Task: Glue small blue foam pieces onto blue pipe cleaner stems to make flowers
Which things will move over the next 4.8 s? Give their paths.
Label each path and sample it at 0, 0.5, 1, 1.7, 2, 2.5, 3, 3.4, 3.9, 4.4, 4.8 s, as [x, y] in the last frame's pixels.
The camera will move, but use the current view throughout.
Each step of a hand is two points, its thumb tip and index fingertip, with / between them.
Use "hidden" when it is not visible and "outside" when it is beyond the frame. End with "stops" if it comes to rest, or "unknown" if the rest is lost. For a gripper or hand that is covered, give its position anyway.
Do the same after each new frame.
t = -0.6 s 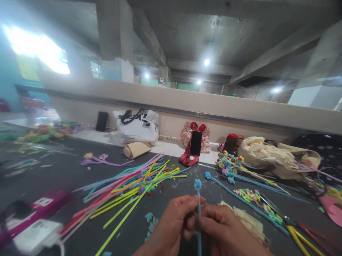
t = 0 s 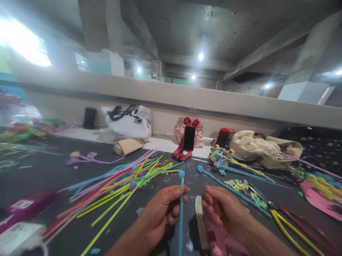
blue pipe cleaner stem with foam flower head: [182, 210] [181, 211] [159, 214] [140, 214] [144, 217] [167, 222] [187, 212] [187, 209] [187, 211] stops
small blue foam piece: hidden hidden hidden hidden hidden hidden hidden [193, 188] [193, 192] [192, 194] [192, 195]
left hand: [185, 189]/[189, 192] [185, 188]/[188, 190] [172, 177]/[173, 180] [160, 170]/[162, 173] [164, 172]/[166, 176] [182, 188]/[183, 194] [194, 186]/[193, 192] [192, 186]/[191, 198] [193, 188]/[189, 201] [191, 187]/[188, 201] [193, 190]/[190, 204]
right hand: [204, 187]/[209, 205] [188, 210]/[191, 212] [194, 207]/[197, 211] [161, 208]/[156, 213] [157, 212]/[156, 214] [194, 206]/[189, 212] [199, 188]/[196, 186] [195, 190]/[193, 186] [196, 193]/[191, 187] [198, 185]/[195, 187] [194, 193]/[195, 197]

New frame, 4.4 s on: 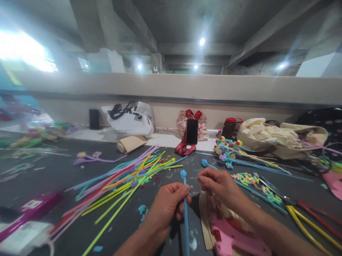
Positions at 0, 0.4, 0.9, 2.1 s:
right hand: [200, 181]/[197, 183] [195, 191]/[196, 195] [193, 188]/[196, 194] [194, 188]/[196, 194]

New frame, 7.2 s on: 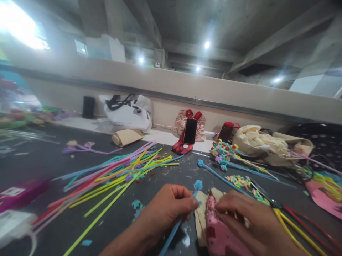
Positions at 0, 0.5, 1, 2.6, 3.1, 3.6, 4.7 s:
blue pipe cleaner stem with foam flower head: [182, 218] [199, 201] [201, 211] [202, 215] [199, 202] [199, 200] [203, 197]
pink hot glue gun: [219, 233] [219, 233] [219, 233] [219, 233] [219, 233] [219, 233] [231, 228]
left hand: [199, 203]/[193, 209] [198, 208]/[198, 218] [191, 214]/[193, 226] [195, 219]/[193, 227] [191, 206]/[195, 216] [195, 208]/[195, 219] [198, 201]/[199, 211]
right hand: [224, 217]/[218, 217] [216, 211]/[216, 219] [219, 210]/[218, 217] [216, 209]/[215, 220] [218, 203]/[212, 206] [216, 205]/[207, 204] [243, 237]/[238, 234]

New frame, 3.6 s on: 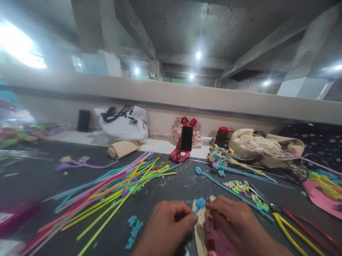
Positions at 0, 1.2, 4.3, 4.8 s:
blue pipe cleaner stem with foam flower head: [197, 210] [201, 206] [192, 205] [150, 224]
pink hot glue gun: [218, 240] [229, 238] hidden hidden
left hand: [192, 219]/[193, 231] [196, 212]/[198, 222] [188, 213]/[192, 221] [173, 188]/[171, 196]
right hand: [214, 214]/[205, 214] [242, 247]/[237, 244] unknown

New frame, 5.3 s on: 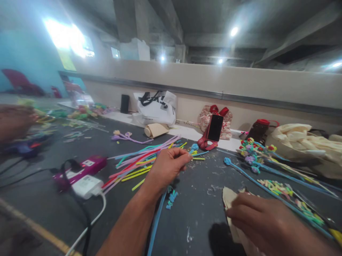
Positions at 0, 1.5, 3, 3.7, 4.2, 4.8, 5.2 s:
blue pipe cleaner stem with foam flower head: [164, 195] [198, 189] [219, 188] [210, 200] [213, 204] [227, 193] [228, 198]
small blue foam piece: hidden hidden [229, 188] [227, 186] [229, 192] [236, 192] [240, 192]
left hand: [193, 155]/[190, 162] [216, 172]/[213, 179] [230, 185]/[226, 193] [224, 184]/[223, 198] [228, 192]/[226, 203] [232, 197]/[235, 208] [228, 202]/[229, 215]
right hand: [239, 221]/[236, 230] [218, 192]/[217, 192] [229, 188]/[231, 195] [237, 183]/[240, 191] [234, 193]/[232, 197] [249, 187]/[251, 195] [244, 191]/[246, 198]

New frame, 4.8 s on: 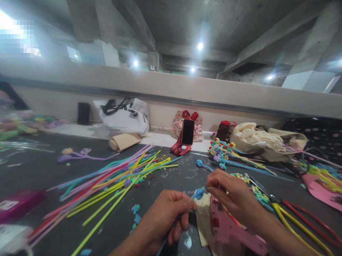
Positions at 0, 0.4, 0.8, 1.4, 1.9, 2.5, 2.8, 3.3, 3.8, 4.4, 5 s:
blue pipe cleaner stem with foam flower head: [192, 199] [194, 204] [195, 205] [195, 204] [177, 211] [194, 202] [198, 207] [198, 206] [197, 204] [197, 204] [184, 221]
left hand: [196, 202]/[200, 212] [195, 208]/[195, 223] [196, 210]/[193, 225] [196, 208]/[193, 223] [191, 194]/[195, 204] [198, 205]/[199, 218] [198, 211]/[202, 224] [200, 211]/[202, 224] [199, 208]/[200, 222] [202, 209]/[201, 224] [201, 205]/[199, 218]
right hand: [210, 189]/[212, 196] [206, 193]/[208, 200] [203, 196]/[204, 201] [202, 196]/[202, 202] [216, 183]/[208, 181] [211, 212]/[199, 176] [206, 218]/[196, 194] [206, 213]/[198, 200] [206, 214]/[195, 188] [206, 211]/[197, 197] [210, 202]/[201, 174]

